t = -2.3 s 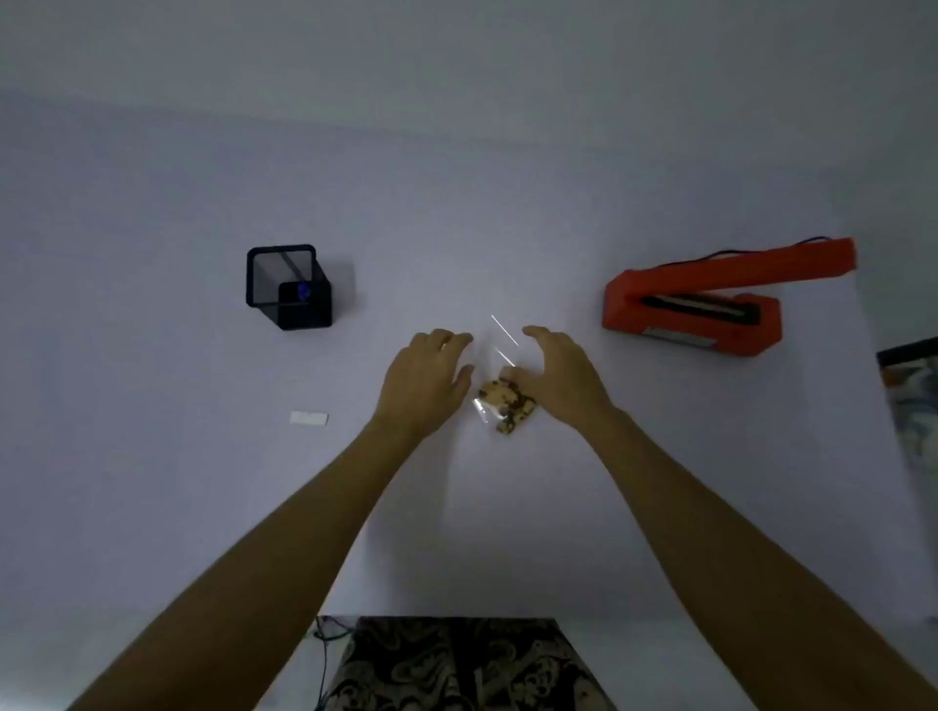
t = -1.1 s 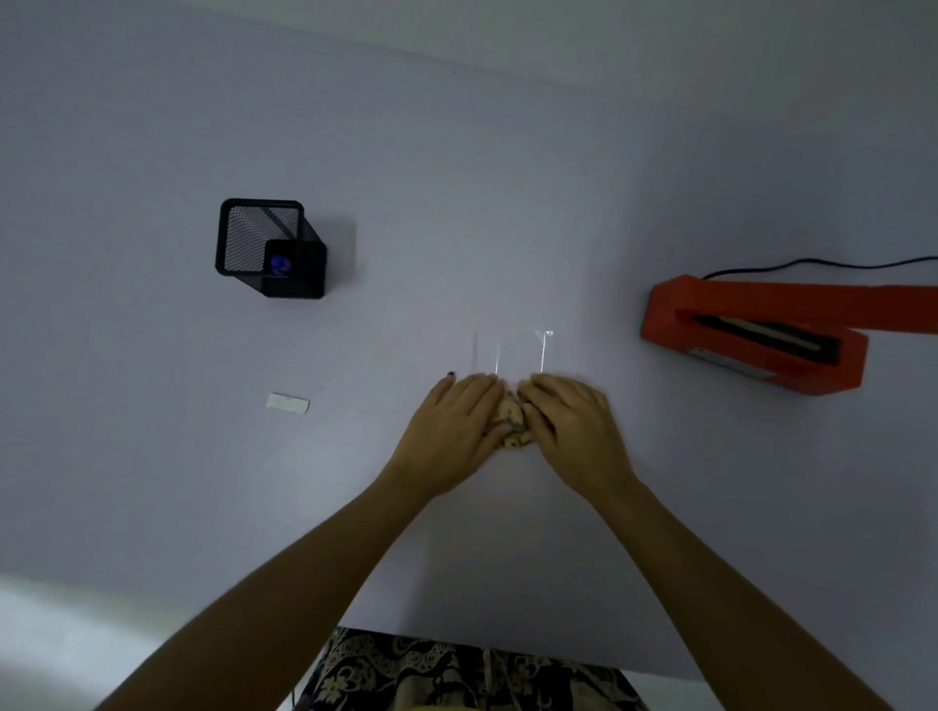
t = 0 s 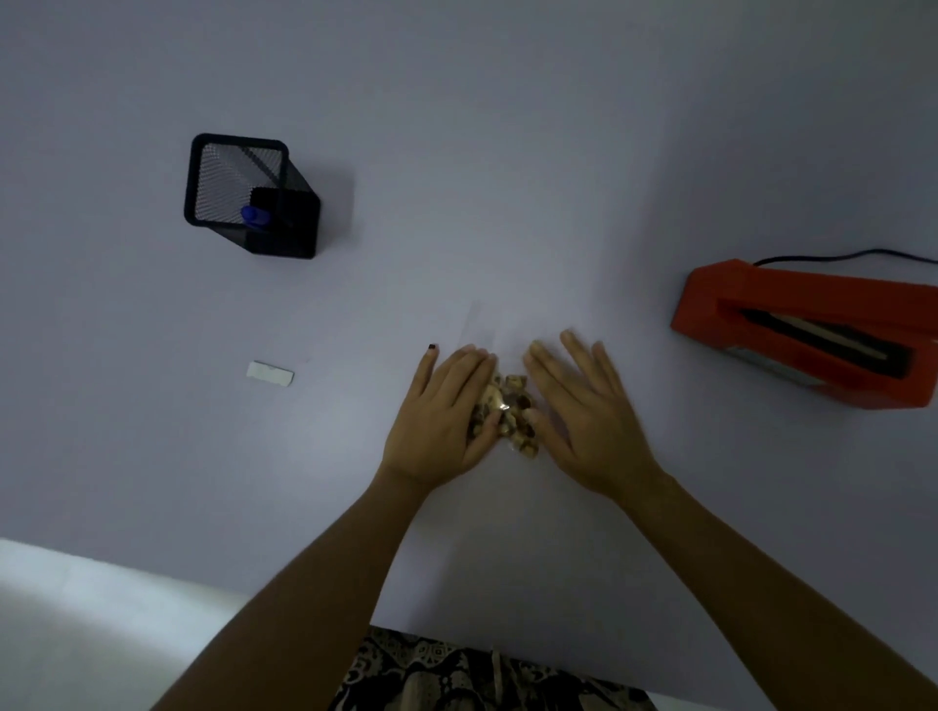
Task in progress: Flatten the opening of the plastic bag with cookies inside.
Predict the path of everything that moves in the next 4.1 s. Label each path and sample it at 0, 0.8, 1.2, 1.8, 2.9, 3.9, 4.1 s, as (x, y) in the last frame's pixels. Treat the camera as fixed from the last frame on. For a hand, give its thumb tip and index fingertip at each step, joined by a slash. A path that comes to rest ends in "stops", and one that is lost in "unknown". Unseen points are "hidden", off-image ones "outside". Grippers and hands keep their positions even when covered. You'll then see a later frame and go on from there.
right hand: (529, 403)/(530, 354) (534, 374)/(529, 318) (518, 358)/(510, 305) (483, 366)/(473, 313) (560, 415)/(555, 356) (492, 335)/(491, 281) (490, 351)/(474, 303)

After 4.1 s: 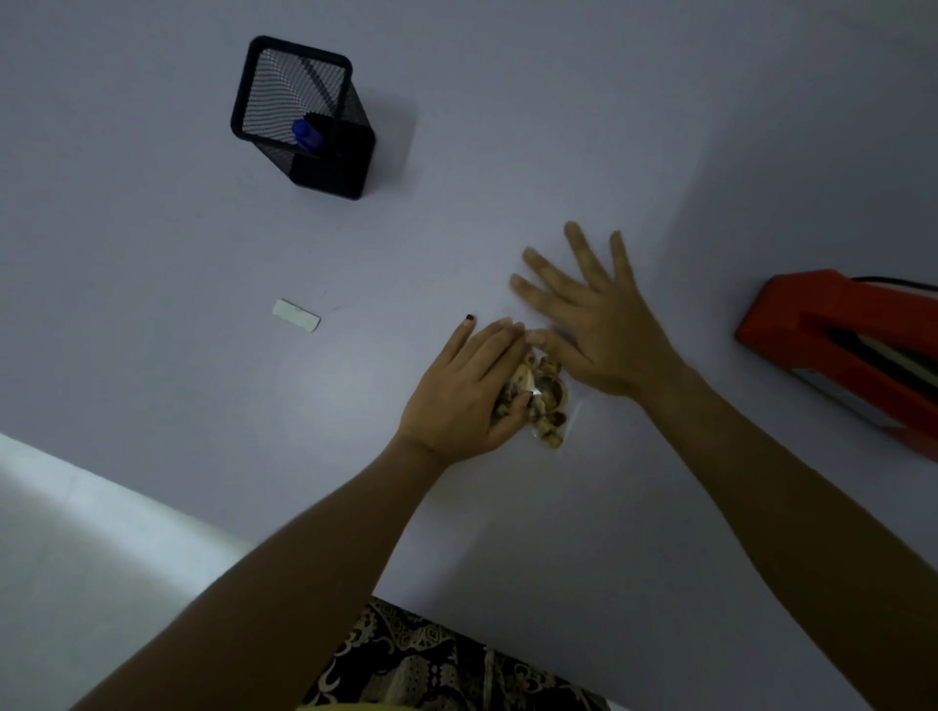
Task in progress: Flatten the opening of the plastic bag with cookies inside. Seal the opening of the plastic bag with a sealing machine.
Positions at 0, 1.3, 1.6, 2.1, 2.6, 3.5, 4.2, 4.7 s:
clear plastic bag of cookies: (541, 378) (539, 380) (532, 375) (539, 379) (540, 381) (897, 480) (868, 452) (865, 447)
left hand: (526, 389)/(521, 333) (527, 386)/(524, 332) (511, 306)/(493, 269) (528, 320)/(507, 301) (531, 334)/(531, 338) (915, 417)/(906, 435) (884, 410)/(841, 429) (880, 394)/(854, 419)
right hand: (529, 327)/(520, 273) (548, 332)/(576, 302) (543, 335)/(581, 315) (546, 335)/(587, 321) (554, 343)/(601, 356) outside outside/(925, 427) outside/(921, 425)

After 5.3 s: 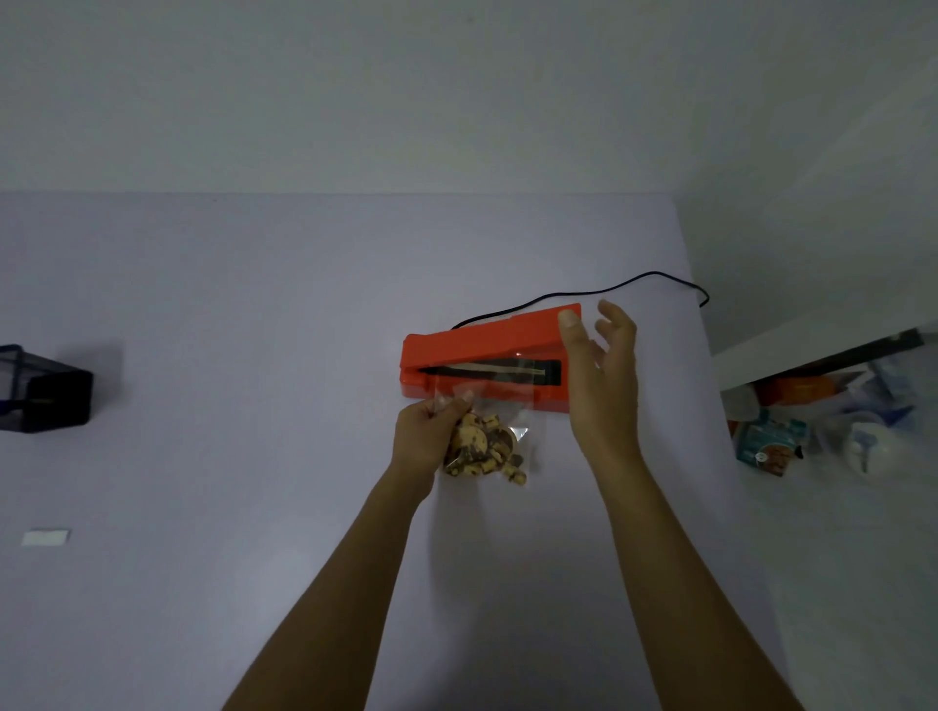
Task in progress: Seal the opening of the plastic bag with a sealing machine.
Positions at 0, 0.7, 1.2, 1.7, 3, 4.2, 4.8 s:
clear plastic bag of cookies: (485, 430) (483, 433) (482, 435) (479, 429) (482, 428) (466, 428) (481, 426)
red heat sealing machine: (492, 364) (496, 374) (494, 374) (494, 375) (495, 375) (460, 372) (473, 371)
left hand: (469, 392)/(470, 414) (469, 396)/(472, 417) (468, 398)/(471, 417) (467, 403)/(468, 415) (468, 420)/(465, 419) (426, 407)/(426, 408) (431, 386)/(423, 333)
right hand: (573, 316)/(601, 298) (583, 363)/(602, 359) (578, 364)/(604, 366) (583, 368)/(611, 372) (582, 366)/(595, 367) (478, 352)/(477, 321) (516, 409)/(511, 414)

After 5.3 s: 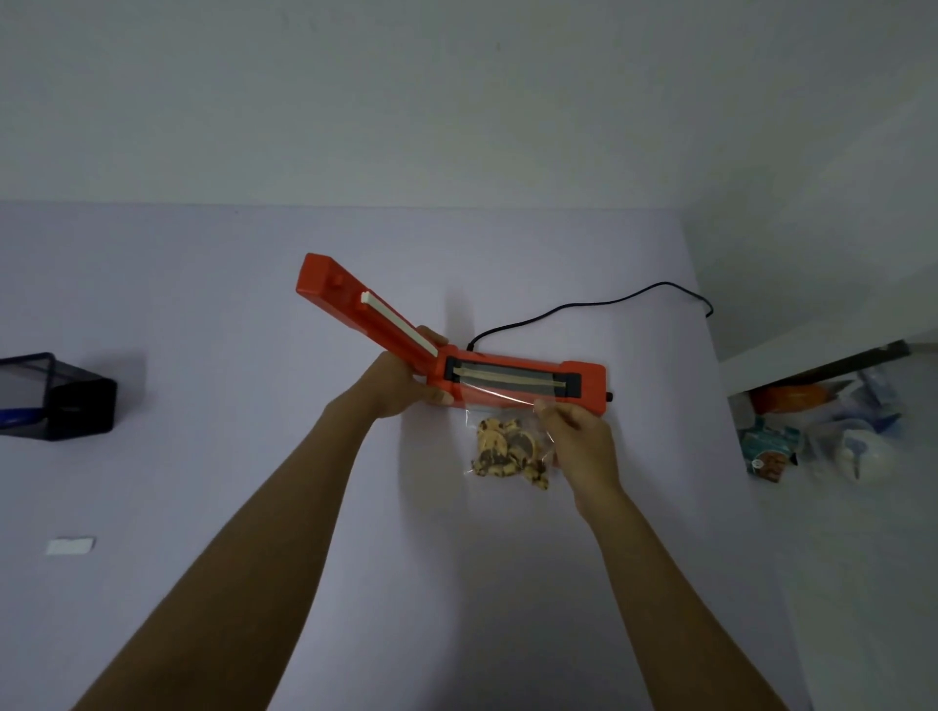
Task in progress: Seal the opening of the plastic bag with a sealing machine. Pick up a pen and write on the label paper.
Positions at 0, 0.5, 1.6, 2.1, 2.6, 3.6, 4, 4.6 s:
clear plastic bag of cookies: (509, 435) (519, 427) (509, 418) (504, 384) (517, 407) (288, 492) (288, 505) (289, 502)
red heat sealing machine: (501, 380) (504, 377) (496, 374) (483, 373) (515, 366) stops
left hand: (451, 399)/(448, 351) (458, 398)/(451, 352) (455, 397)/(449, 357) (458, 398)/(450, 358) (443, 428)/(448, 424) (239, 498)/(244, 510) (241, 509)/(229, 516) outside
right hand: (542, 401)/(535, 410) (545, 400)/(536, 409) (533, 383)/(521, 395) (528, 366)/(522, 365) (560, 388)/(552, 385) (312, 469)/(318, 470) (316, 478)/(334, 477) (15, 441)/(25, 384)

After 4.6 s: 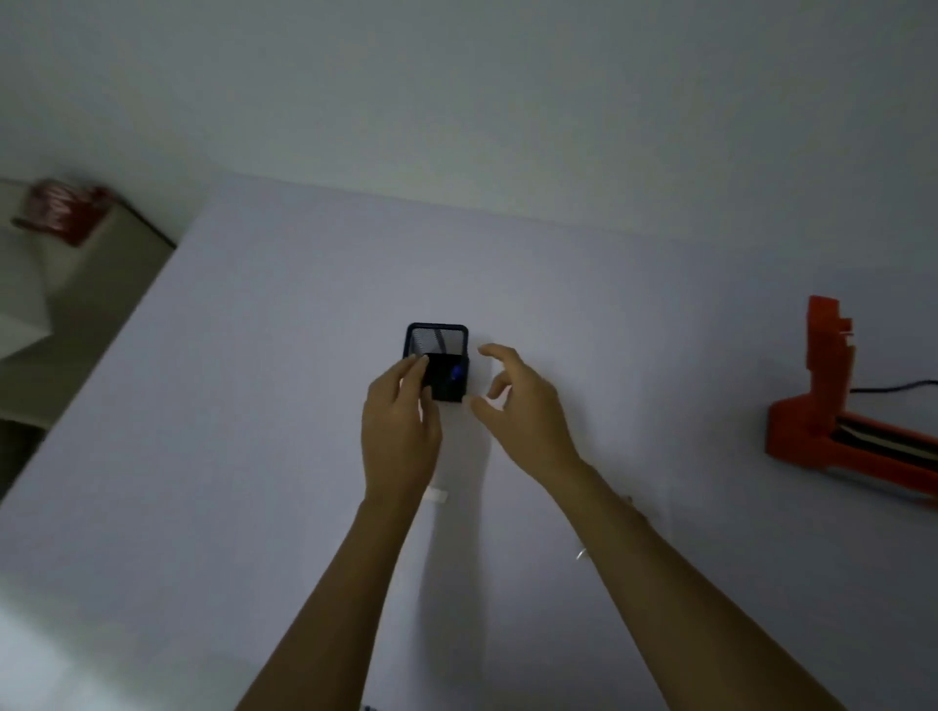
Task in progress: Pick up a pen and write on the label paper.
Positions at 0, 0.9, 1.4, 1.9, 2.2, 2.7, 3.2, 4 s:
blue and black marker pen: (457, 374) (452, 255) (652, 180) (531, 257) (503, 464) (427, 584) stops
small blue pen cap: hidden (334, 288) (107, 344) (256, 353) (348, 433) (363, 443) stops
left hand: (424, 393)/(419, 365) (336, 301)/(352, 287) (90, 334)/(122, 382) (265, 357)/(256, 357) (351, 432)/(347, 431) (363, 450)/(362, 427) (414, 493)/(421, 483) (418, 487)/(418, 459)
right hand: (469, 395)/(482, 350) (308, 228)/(336, 280) (527, 162)/(579, 214) (432, 212)/(452, 271) (442, 414)/(423, 431) (414, 520)/(429, 513) (420, 523)/(426, 527) (425, 531)/(430, 513)

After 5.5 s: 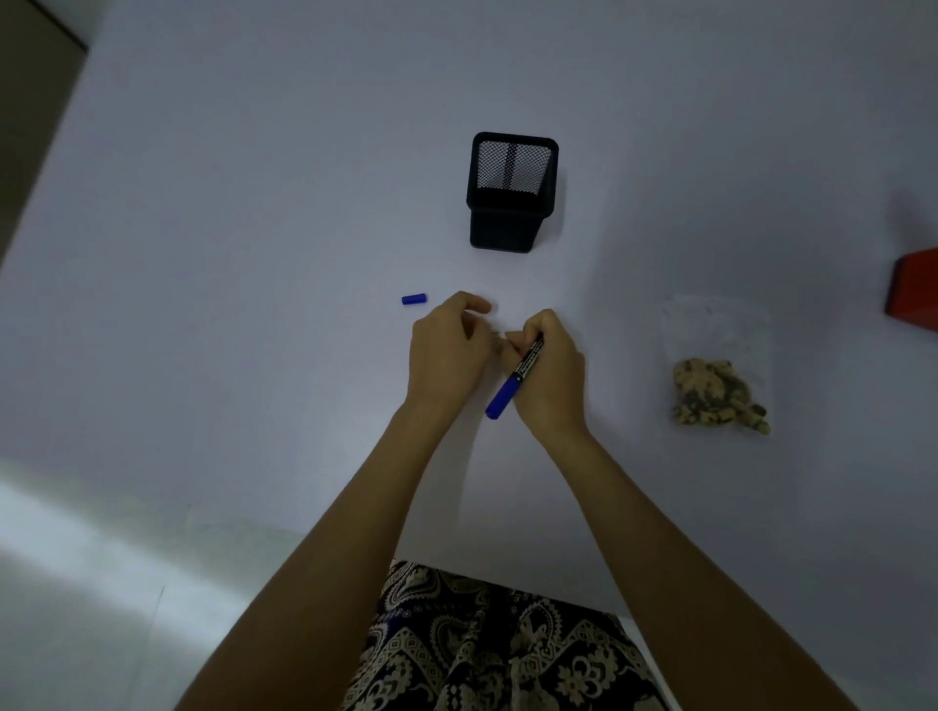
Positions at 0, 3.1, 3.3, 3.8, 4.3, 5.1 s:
blue and black marker pen: (517, 375) (526, 308) (525, 305) (520, 315) (520, 318) (531, 311)
left hand: (476, 316)/(482, 300) (470, 365)/(475, 343) (469, 366)/(474, 342) (473, 370)/(477, 342) stops
right hand: (513, 337)/(526, 352) (484, 305)/(491, 314) (481, 304)/(490, 315) (488, 302)/(497, 319) (489, 302)/(501, 319) (495, 302)/(505, 315)

